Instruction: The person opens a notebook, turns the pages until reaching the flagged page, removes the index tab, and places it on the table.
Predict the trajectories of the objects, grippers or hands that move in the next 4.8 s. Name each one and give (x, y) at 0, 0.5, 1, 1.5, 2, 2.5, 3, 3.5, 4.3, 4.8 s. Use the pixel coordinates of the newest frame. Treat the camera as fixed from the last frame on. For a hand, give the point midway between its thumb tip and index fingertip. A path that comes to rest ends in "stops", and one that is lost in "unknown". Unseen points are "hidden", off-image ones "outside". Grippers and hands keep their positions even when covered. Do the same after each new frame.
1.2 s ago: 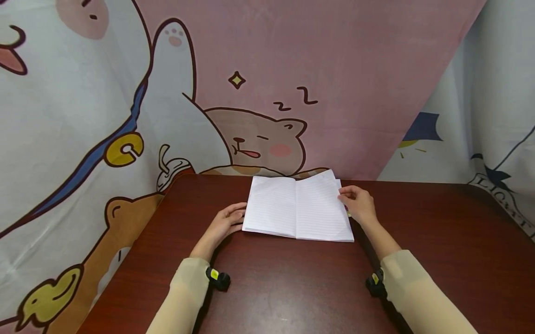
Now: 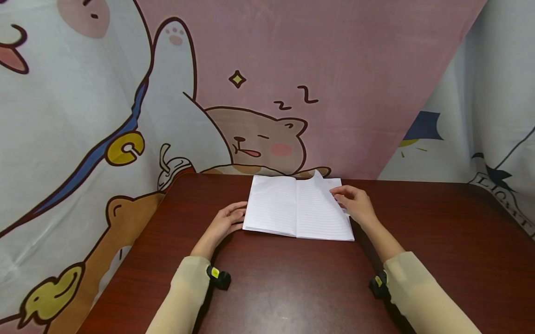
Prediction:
right hand: (340, 194) (336, 196) (331, 199) (325, 201) (320, 205) (316, 209) (311, 209) (307, 211) (298, 219) (298, 220)

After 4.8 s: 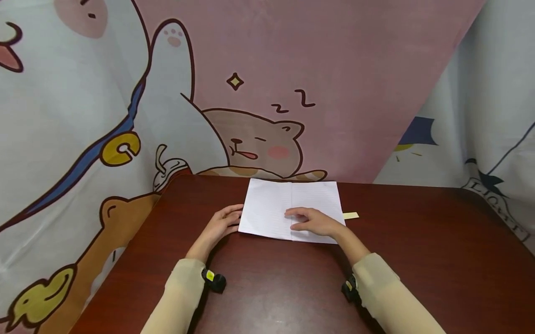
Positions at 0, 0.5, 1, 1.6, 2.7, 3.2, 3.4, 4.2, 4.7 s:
right hand: (294, 222) (294, 220) (296, 214) (303, 208) (316, 202) (320, 199) (323, 198) (333, 192) (341, 190)

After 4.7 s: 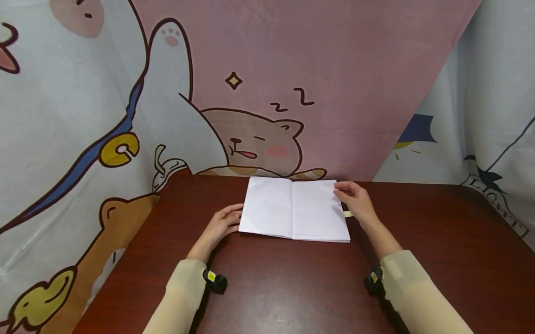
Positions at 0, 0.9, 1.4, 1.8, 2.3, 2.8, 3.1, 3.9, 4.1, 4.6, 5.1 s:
right hand: (341, 189) (345, 192) (346, 196) (346, 198) (347, 198) (346, 197) (345, 195) (344, 194) (344, 193) (338, 192) (333, 197)

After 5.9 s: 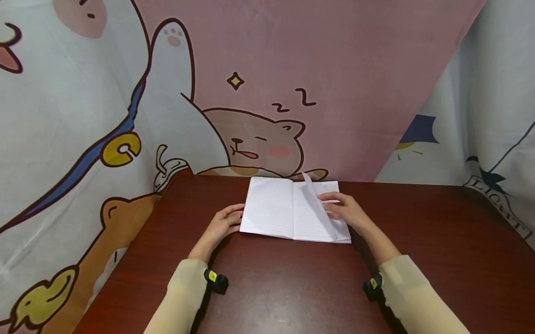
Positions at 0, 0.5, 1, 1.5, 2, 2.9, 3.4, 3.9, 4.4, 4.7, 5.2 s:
right hand: (327, 202) (322, 202) (319, 203) (314, 204) (311, 206) (300, 211) (297, 216) (296, 218) (298, 213) (302, 208) (315, 201)

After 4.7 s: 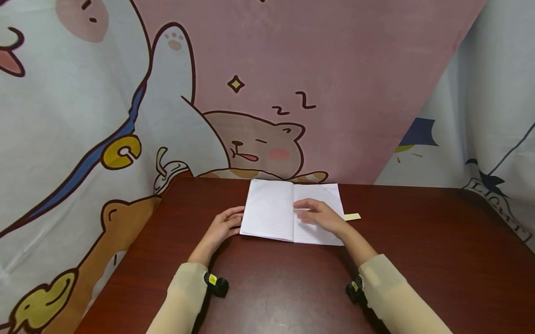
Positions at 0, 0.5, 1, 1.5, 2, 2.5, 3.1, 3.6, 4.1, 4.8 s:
right hand: (302, 210) (315, 203) (327, 200) (334, 197) (342, 195) (344, 195) (345, 198) (345, 203) stops

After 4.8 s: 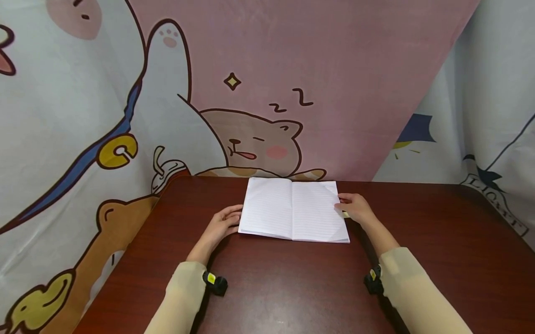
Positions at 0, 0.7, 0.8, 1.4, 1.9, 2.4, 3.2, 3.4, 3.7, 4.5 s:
right hand: (344, 201) (344, 200) (344, 200) (343, 197) (344, 194) (343, 192) (339, 192) (338, 192) (335, 192) (329, 197)

